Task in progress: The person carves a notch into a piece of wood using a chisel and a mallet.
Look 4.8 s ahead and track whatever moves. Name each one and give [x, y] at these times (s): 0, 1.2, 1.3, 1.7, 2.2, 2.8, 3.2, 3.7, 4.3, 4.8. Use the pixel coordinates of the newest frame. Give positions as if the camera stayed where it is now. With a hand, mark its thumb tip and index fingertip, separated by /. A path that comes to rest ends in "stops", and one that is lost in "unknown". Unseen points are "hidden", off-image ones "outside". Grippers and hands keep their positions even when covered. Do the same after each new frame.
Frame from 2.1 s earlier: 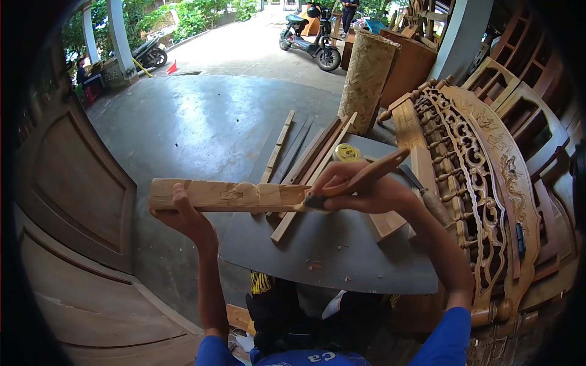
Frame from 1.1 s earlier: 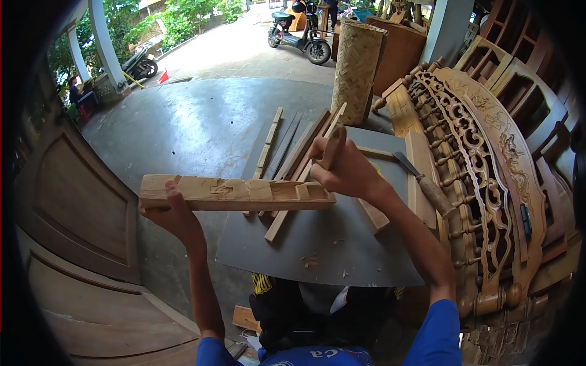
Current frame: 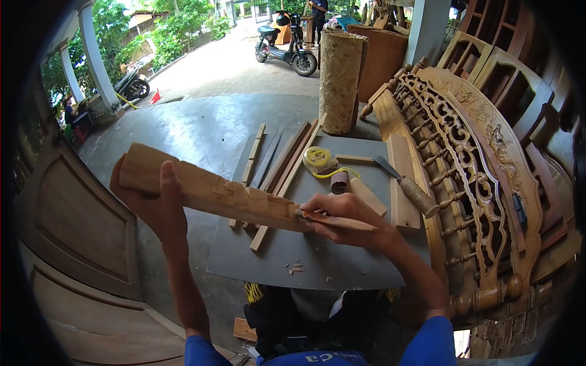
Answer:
long notched wooden workpiece: [216, 195] [221, 195] [223, 195] [224, 209] [225, 205] [220, 226] [261, 260] [287, 261] [285, 259] [275, 258]
wooden-handled paintbrush: [330, 220] [357, 235] [344, 236] [352, 245] [352, 232] [369, 216] [404, 192] [376, 188] stops
chisel with thick wooden handle: [407, 185] [407, 185] [407, 185] [407, 185] [407, 185] [407, 185] [407, 185] [404, 185] [456, 188] [383, 186]
left hand: [164, 161]/[124, 155] [169, 170]/[131, 147] [170, 169]/[136, 142] [143, 193]/[143, 148] [139, 179]/[147, 153] [108, 208]/[132, 179] [176, 261]/[182, 246] [211, 268]/[205, 263] [335, 263]/[325, 238] [327, 261]/[315, 240]
right hand: [315, 224]/[313, 211] [335, 231]/[334, 216] [323, 237]/[322, 223] [329, 246]/[327, 234] [329, 228]/[331, 218] [340, 221]/[345, 204] [392, 190]/[405, 175] [417, 216]/[418, 189] [504, 129]/[497, 110] [384, 123]/[402, 120]

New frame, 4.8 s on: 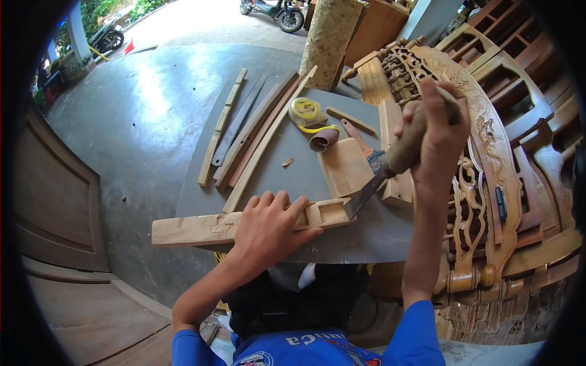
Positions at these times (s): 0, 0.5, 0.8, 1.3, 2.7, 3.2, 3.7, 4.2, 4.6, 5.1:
long notched wooden workpiece: [255, 225] [253, 225] [250, 226] [246, 226] [249, 233] [252, 242] [250, 238] hidden hidden hidden
chisel with thick wooden handle: [403, 152] [368, 141] [360, 138] [345, 136] [398, 157] [413, 234] [360, 180] [212, 222] [243, 189] [325, 162]
left hand: [317, 231]/[302, 205] [311, 235]/[301, 206] [307, 239]/[297, 211] [306, 242]/[297, 210] [302, 244]/[300, 214] [305, 243]/[302, 221] [307, 234]/[301, 213] unknown
right hand: [423, 81]/[434, 85] [362, 82]/[373, 64] [355, 74]/[351, 72] [346, 67]/[337, 78] [438, 107]/[424, 109] [480, 261]/[477, 210] [333, 182]/[387, 112] [201, 261]/[211, 169] [227, 228]/[252, 135] [274, 191]/[328, 120]

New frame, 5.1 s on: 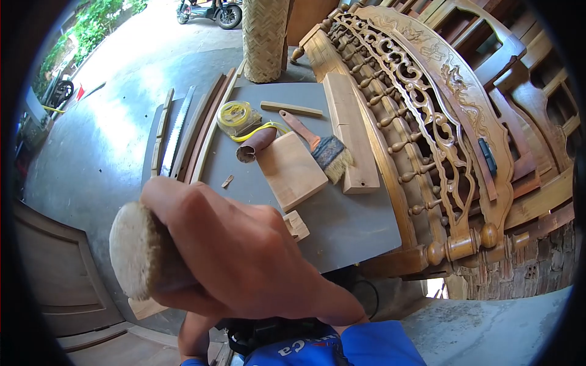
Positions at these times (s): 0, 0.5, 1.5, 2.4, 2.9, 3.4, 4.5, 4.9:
chisel with thick wooden handle: [160, 254] [368, 210] [247, 277] [177, 165] [344, 176] [415, 299] [401, 316] [419, 305]
right hand: [153, 275]/[152, 192] [419, 163]/[411, 139] [261, 349]/[295, 198] [141, 166]/[154, 148] [368, 114]/[350, 83] [454, 347]/[469, 276] [364, 332]/[407, 315] [428, 347]/[452, 310]

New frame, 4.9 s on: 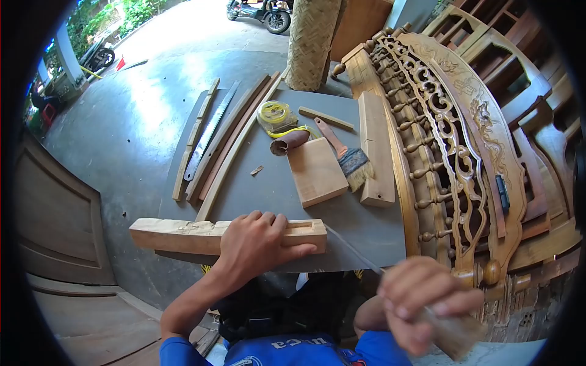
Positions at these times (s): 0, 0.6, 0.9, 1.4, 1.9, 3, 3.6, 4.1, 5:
long notched wooden workpiece: [227, 238] [226, 235] [225, 237] [275, 244] [278, 238] [260, 241] [284, 244] stops
chisel with thick wooden handle: [412, 295] [408, 295] [382, 295] [443, 261] [427, 232] [289, 208] [243, 168] [223, 186] [205, 206]
left hand: [309, 248]/[277, 232] [310, 243]/[273, 227] [310, 243]/[273, 226] [355, 251]/[342, 219] [226, 255]/[207, 216] [234, 269]/[210, 225] [269, 146]/[272, 122] [248, 182]/[251, 152] [233, 213]/[233, 177]
right hand: [415, 337]/[443, 306] [393, 337]/[424, 313] [352, 305]/[388, 291] [508, 280]/[501, 246] [479, 216]/[466, 216] [265, 147]/[305, 102] [388, 143]/[392, 131] [360, 167]/[386, 145] [297, 184]/[332, 127]

